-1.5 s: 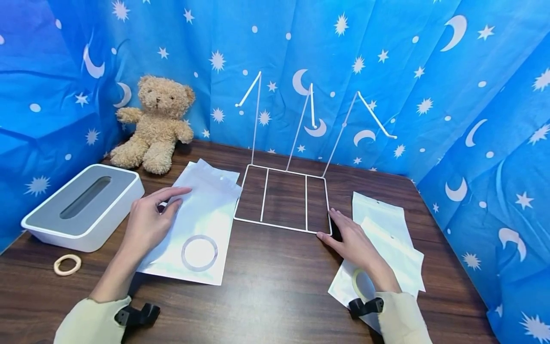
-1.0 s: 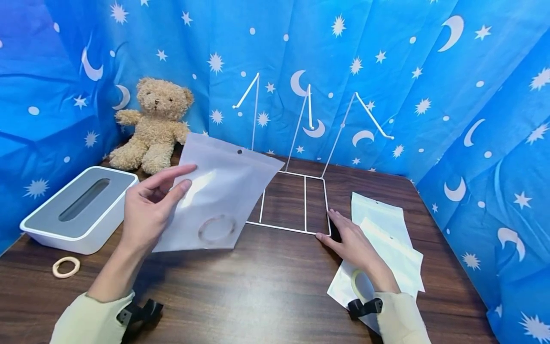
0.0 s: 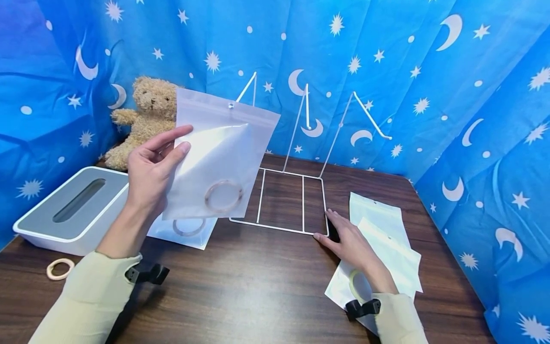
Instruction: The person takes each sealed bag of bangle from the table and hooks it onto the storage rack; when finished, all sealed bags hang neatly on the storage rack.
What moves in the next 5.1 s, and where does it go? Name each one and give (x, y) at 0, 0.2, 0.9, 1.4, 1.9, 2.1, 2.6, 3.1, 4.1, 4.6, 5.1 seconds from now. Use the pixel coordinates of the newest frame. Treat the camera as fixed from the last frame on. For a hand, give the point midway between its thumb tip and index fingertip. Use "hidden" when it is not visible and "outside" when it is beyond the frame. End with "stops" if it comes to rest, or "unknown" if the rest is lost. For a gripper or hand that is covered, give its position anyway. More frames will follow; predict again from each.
sealed bag with pinkish bangle: (219, 156) (222, 154) (241, 120) (244, 115) stops
sealed bag with pinkish bangle: (185, 227) (185, 227) (185, 227) (185, 227) (185, 227) (185, 227) (195, 203) (195, 201) (290, 186) (295, 179) (293, 168)
left hand: (192, 137) (197, 133) (223, 102) (228, 108) (200, 156) (186, 183) (182, 194) (189, 182) (260, 168) (271, 163) (272, 152)

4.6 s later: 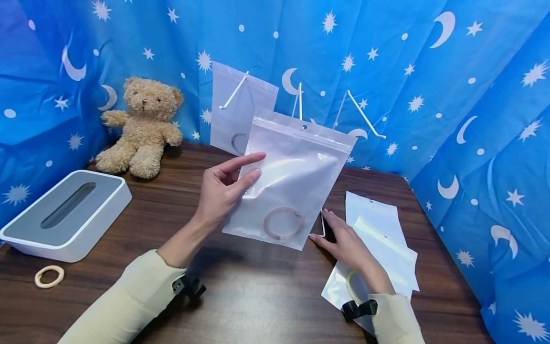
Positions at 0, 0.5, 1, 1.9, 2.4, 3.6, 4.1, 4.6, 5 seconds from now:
sealed bag with pinkish bangle: (288, 180) (287, 168) (291, 130) (286, 124) stops
sealed bag with yellow bangle: (379, 265) (379, 265) (379, 265) (379, 265) (379, 265) (379, 265) (379, 265) (379, 265) (367, 278)
left hand: (263, 164) (266, 152) (276, 120) (267, 137) (233, 208) (237, 209) stops

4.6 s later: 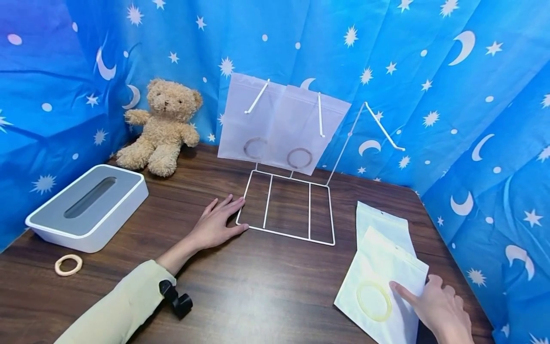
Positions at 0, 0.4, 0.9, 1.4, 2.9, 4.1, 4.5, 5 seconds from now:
sealed bag with yellow bangle: (382, 286) (384, 286) (382, 262) (399, 211) (382, 196) (354, 144) (361, 142) (361, 142)

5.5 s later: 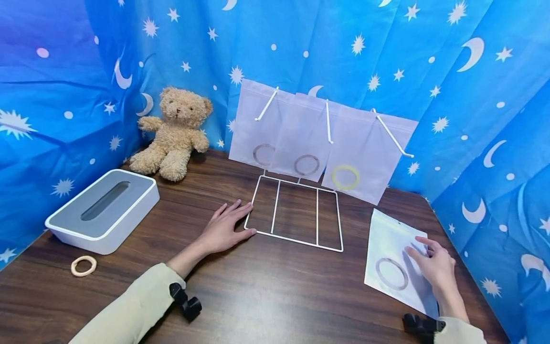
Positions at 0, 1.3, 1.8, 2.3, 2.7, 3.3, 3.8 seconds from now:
sealed bag with gray bangle: (400, 261) (403, 257) (398, 249) (363, 234) (342, 204) (331, 195) (333, 190)
right hand: (418, 241) (422, 241) (418, 227) (400, 215) (376, 197) (361, 186) (360, 182)

